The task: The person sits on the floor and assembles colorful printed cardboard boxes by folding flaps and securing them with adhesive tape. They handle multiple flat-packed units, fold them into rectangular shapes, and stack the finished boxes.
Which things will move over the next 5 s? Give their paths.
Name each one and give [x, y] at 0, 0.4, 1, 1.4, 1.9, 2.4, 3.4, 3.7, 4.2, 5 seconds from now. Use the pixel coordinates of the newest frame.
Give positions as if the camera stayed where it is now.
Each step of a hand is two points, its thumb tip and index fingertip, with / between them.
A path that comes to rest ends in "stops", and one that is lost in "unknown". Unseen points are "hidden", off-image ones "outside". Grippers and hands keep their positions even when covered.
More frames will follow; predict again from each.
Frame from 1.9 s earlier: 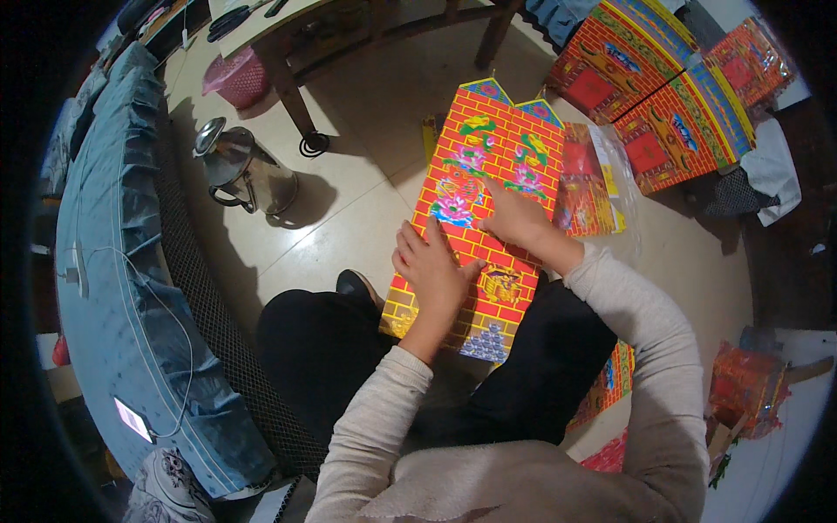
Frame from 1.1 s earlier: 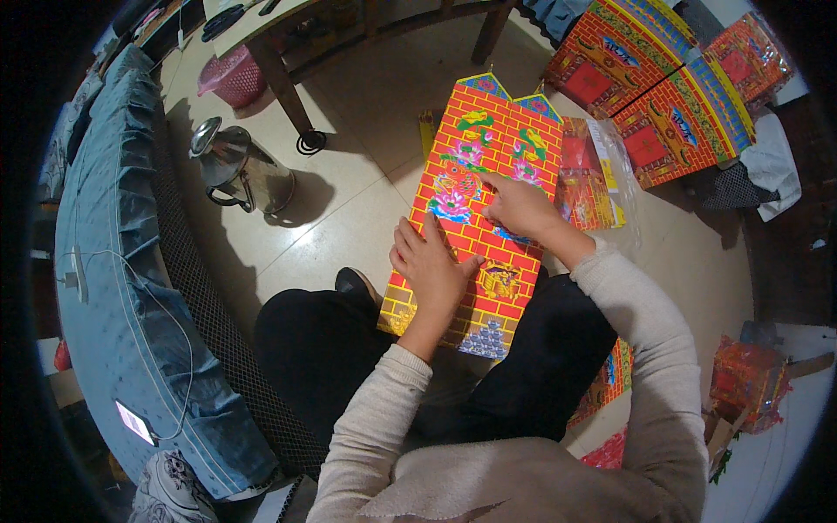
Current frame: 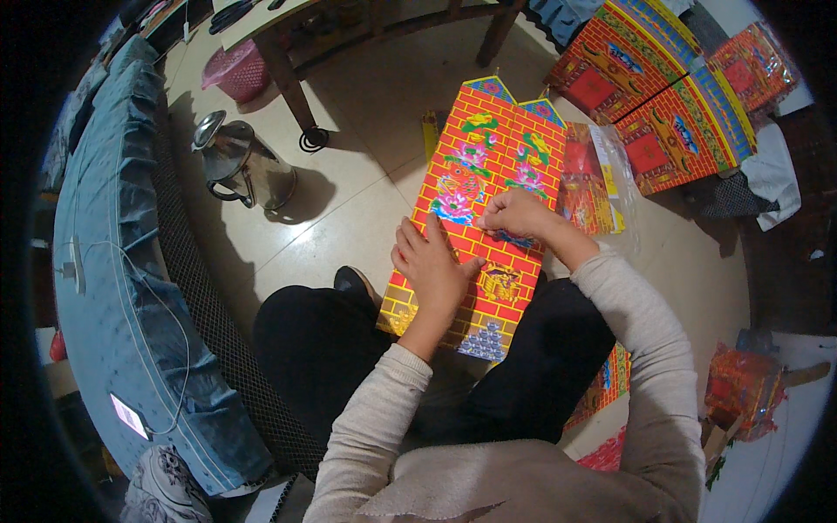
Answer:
red brick-patterned double-roofed paper house box: [476, 214] [474, 213] [475, 214] [474, 213] [483, 214] [469, 200] [451, 182] [460, 185] [444, 179] [463, 197]
right hand: [478, 223]/[487, 227] [477, 229]/[490, 231] [484, 230]/[502, 219] [486, 222]/[505, 213] [557, 152]/[552, 164] [583, 305]/[582, 303] [561, 354]/[556, 352] [551, 367]/[549, 366] [540, 363]/[538, 359] [589, 289]/[586, 290]

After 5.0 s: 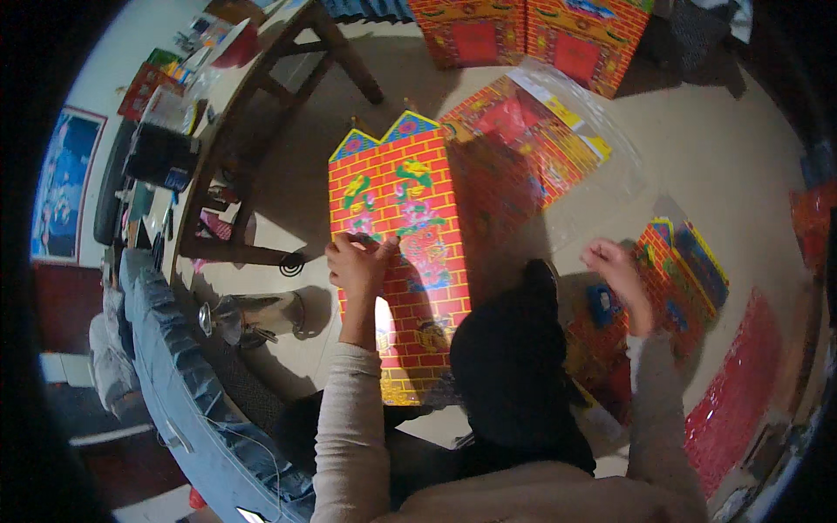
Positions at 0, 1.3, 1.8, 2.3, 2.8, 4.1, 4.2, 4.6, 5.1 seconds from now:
right hand: [584, 258]/[583, 260] [396, 149]/[403, 140] [406, 153]/[423, 133] [565, 186]/[565, 192] [606, 320]/[606, 319] [609, 328]/[611, 325] [615, 328]/[618, 324] [619, 333]/[620, 327] [430, 211]/[437, 207]

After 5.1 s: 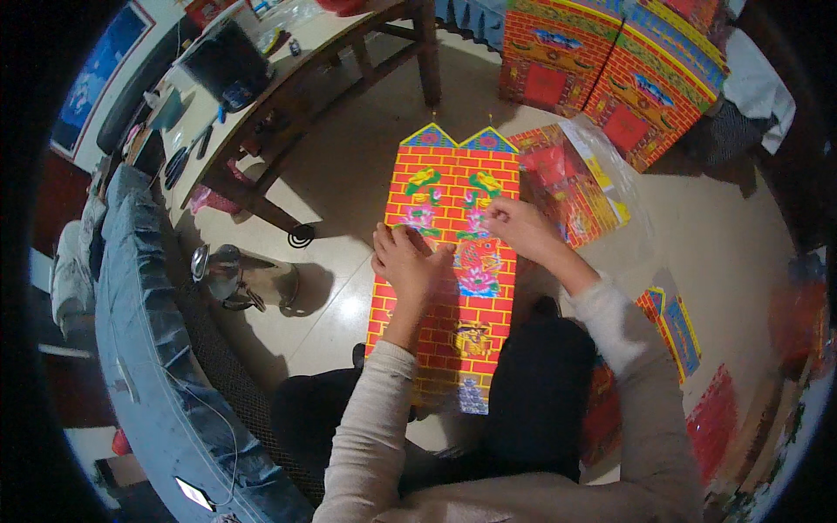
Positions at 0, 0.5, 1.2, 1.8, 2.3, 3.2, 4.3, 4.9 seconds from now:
red brick-patterned double-roofed paper house box: [447, 264] [449, 266] [447, 266] [446, 269] [445, 269] [439, 272] [446, 269] [469, 289]
left hand: [448, 249]/[402, 228] [454, 248]/[410, 230] [454, 249]/[409, 229] [372, 289]/[363, 277] [374, 329]/[368, 325] [422, 354]/[369, 323] [362, 329]/[365, 328] [393, 340]/[398, 343]
right hand: [488, 224]/[492, 223] [457, 207]/[467, 201] [461, 209]/[483, 200] [508, 214]/[522, 215] [535, 240]/[551, 244] [615, 357]/[619, 359] [565, 202]/[562, 194] [507, 138]/[513, 133]

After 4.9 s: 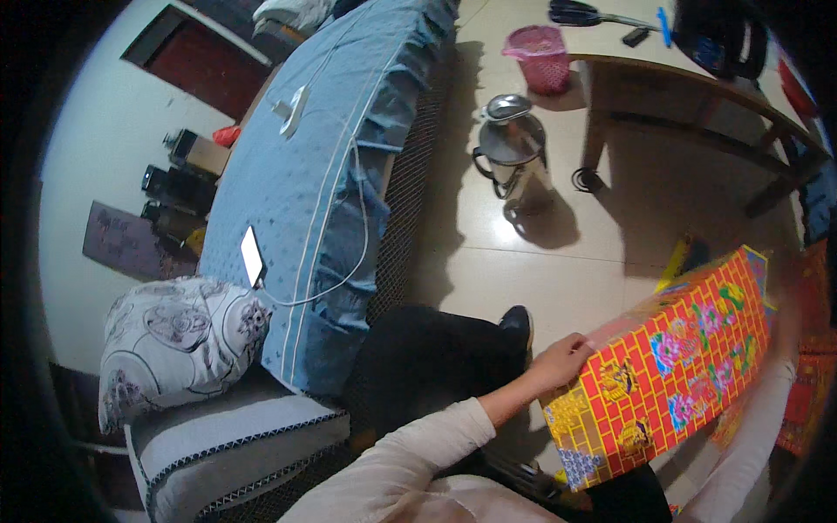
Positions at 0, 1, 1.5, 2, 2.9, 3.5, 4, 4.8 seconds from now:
red brick-patterned double-roofed paper house box: [667, 369] [681, 413] [611, 484] [609, 434] [695, 460] [679, 470] [617, 504] [712, 355]
left hand: [595, 344]/[589, 346] [615, 314]/[624, 320] [506, 224]/[511, 208] [459, 219]/[480, 180] [742, 228]/[753, 216] [738, 252]/[715, 244] [760, 482]/[760, 463] [673, 306]/[676, 282]

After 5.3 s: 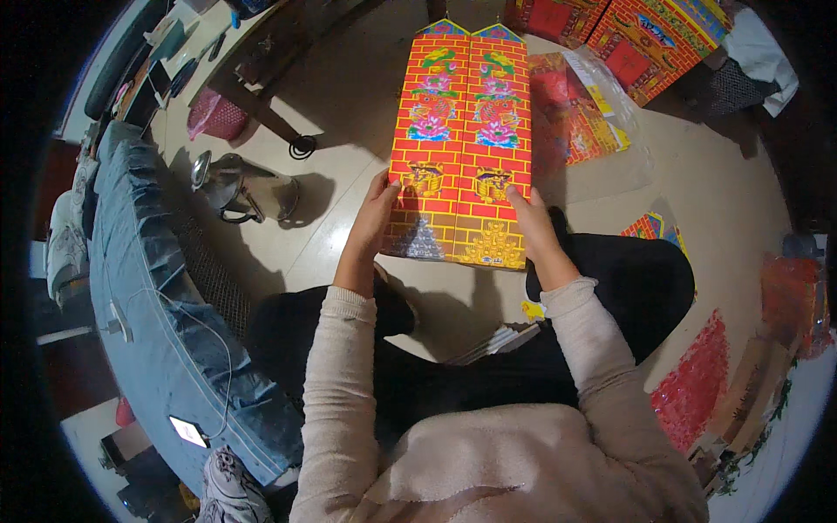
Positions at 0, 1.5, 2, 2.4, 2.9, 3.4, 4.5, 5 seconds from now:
red brick-patterned double-roofed paper house box: [462, 141] [464, 141] [449, 138] [438, 144] [433, 145] [432, 143] [458, 142] [452, 138]
left hand: [395, 182]/[399, 172] [438, 242]/[383, 197] [430, 246]/[372, 201] [420, 249]/[372, 203] [425, 249]/[372, 205] [422, 249]/[370, 206] [394, 241]/[378, 210] [401, 236]/[387, 208]
right hand: [506, 186]/[505, 185] [473, 223]/[505, 199] [634, 209]/[626, 198] [601, 270]/[602, 271] [606, 281]/[603, 283] [598, 286]/[599, 287] [462, 246]/[468, 242] [454, 250]/[464, 247]

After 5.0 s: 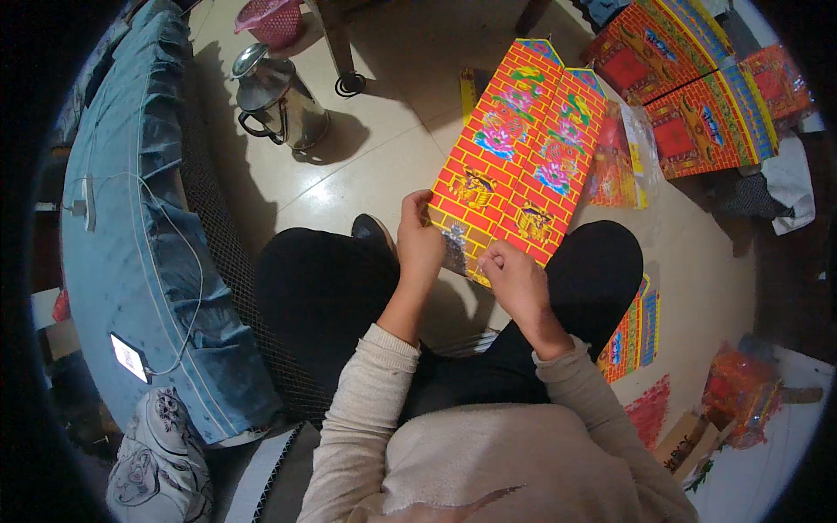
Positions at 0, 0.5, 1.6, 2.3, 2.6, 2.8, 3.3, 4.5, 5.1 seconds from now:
red brick-patterned double-roofed paper house box: [523, 157] [523, 155] [517, 163] [493, 149] [488, 148] [486, 147] [491, 149] [520, 163] [515, 163]
left hand: [432, 224]/[430, 192] [432, 224]/[428, 193] [434, 222]/[419, 188] [423, 219]/[406, 185] [420, 215]/[404, 182] [419, 214]/[403, 181] [422, 218]/[406, 183] [477, 222]/[426, 186] [480, 222]/[428, 186]
right hand: [483, 260]/[491, 260] [473, 260]/[485, 263] [637, 247]/[639, 244] [570, 311]/[570, 310] [574, 316]/[570, 317] [573, 323]/[569, 323] [560, 329]/[562, 329] [518, 175]/[515, 143] [512, 182]/[512, 140]

